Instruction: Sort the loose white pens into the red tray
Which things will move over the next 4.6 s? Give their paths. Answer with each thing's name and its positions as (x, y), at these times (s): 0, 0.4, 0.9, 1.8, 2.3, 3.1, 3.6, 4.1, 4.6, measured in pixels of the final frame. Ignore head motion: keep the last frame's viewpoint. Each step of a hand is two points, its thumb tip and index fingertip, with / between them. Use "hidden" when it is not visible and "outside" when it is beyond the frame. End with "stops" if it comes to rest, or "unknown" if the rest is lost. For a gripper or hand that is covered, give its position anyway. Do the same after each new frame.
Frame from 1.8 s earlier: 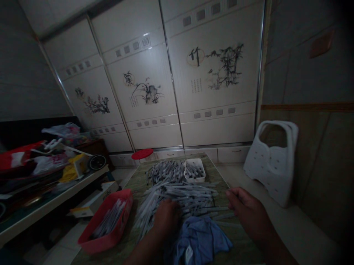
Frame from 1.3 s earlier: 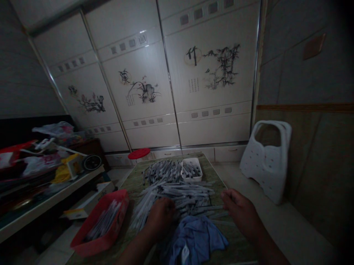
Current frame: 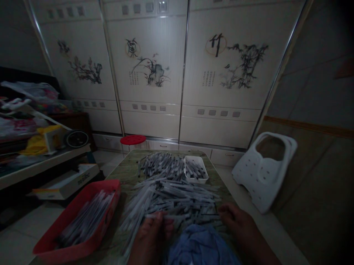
translucent white pen: (174, 216) (165, 214) (163, 215) (158, 214) (157, 214) (156, 214) (157, 212) stops
right hand: (222, 213)/(218, 212) (212, 226)/(205, 224) (204, 223)/(199, 221) (191, 222)/(186, 222) (189, 228)/(184, 225) (188, 219)/(184, 220) (204, 195)/(209, 195) (202, 194)/(208, 196) (187, 200)/(186, 203)

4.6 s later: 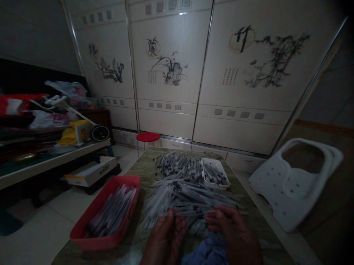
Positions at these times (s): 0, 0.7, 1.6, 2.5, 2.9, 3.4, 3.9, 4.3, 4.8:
translucent white pen: (181, 213) (179, 211) (172, 211) (171, 208) (171, 208) (176, 210) (181, 213) stops
left hand: (174, 215)/(175, 212) (174, 215)/(175, 212) (166, 212)/(167, 208) (165, 211)/(165, 207) (164, 211)/(165, 207) (166, 212)/(167, 209) (171, 212)/(171, 211) (175, 213)/(174, 213) (173, 212)/(172, 212)
right hand: (217, 208)/(214, 212) (200, 228)/(195, 206) (202, 226)/(200, 226) (198, 229)/(196, 227) (193, 229)/(193, 228) (200, 218)/(197, 210) (206, 220)/(201, 218) (206, 221)/(201, 221) (208, 222)/(203, 223)

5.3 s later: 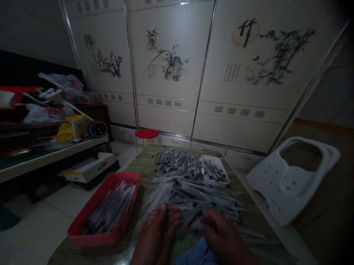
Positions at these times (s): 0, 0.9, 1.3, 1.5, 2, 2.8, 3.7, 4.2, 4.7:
translucent white pen: (174, 207) (174, 205) (174, 205) (174, 205) (173, 206) (176, 208) (183, 216) stops
left hand: (167, 208)/(168, 207) (165, 207)/(166, 206) (164, 207)/(167, 205) (165, 207)/(166, 206) (164, 207)/(166, 205) (168, 208)/(169, 206) (179, 210)/(177, 212) stops
right hand: (206, 227)/(202, 228) (220, 224)/(220, 228) (215, 224)/(216, 229) (216, 227)/(217, 232) (215, 225)/(215, 229) (213, 223)/(211, 226) (211, 230)/(209, 233) (209, 230)/(207, 232) (206, 227)/(203, 228)

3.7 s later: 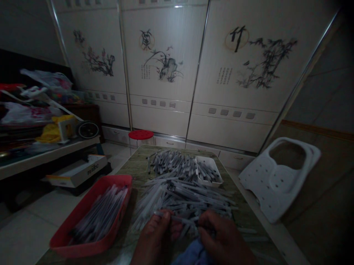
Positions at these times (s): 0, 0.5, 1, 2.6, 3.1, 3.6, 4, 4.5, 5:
right hand: (204, 232)/(202, 235) (202, 232)/(200, 234) (199, 229)/(197, 230) (196, 220)/(196, 234) (197, 225)/(196, 233) (196, 221)/(194, 230) (199, 219)/(197, 238) (199, 221)/(197, 234) (198, 221)/(195, 233)

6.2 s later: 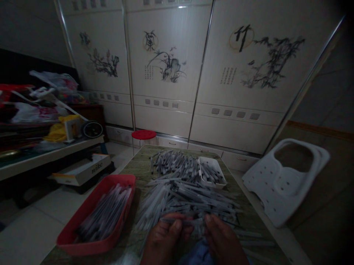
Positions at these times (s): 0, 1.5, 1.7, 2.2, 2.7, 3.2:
left hand: (182, 220)/(181, 220) (182, 238)/(186, 239) (184, 233)/(187, 237) (173, 209)/(171, 206) (176, 212)/(173, 210) (178, 213)/(177, 212)
right hand: (209, 216)/(205, 233) (237, 207)/(237, 214) (240, 208)/(238, 215) (223, 215)/(221, 218) (216, 214)/(216, 220) (215, 218)/(215, 223)

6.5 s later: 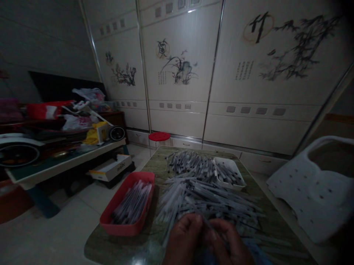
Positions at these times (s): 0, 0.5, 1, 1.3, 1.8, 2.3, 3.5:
translucent white pen: (206, 222) (146, 185) (134, 198) hidden hidden hidden hidden
left hand: (198, 216)/(199, 223) (157, 196)/(154, 208) (136, 201)/(136, 204) (165, 220)/(168, 220) (204, 228)/(206, 227) (210, 217)/(209, 219) (210, 210)/(212, 210)

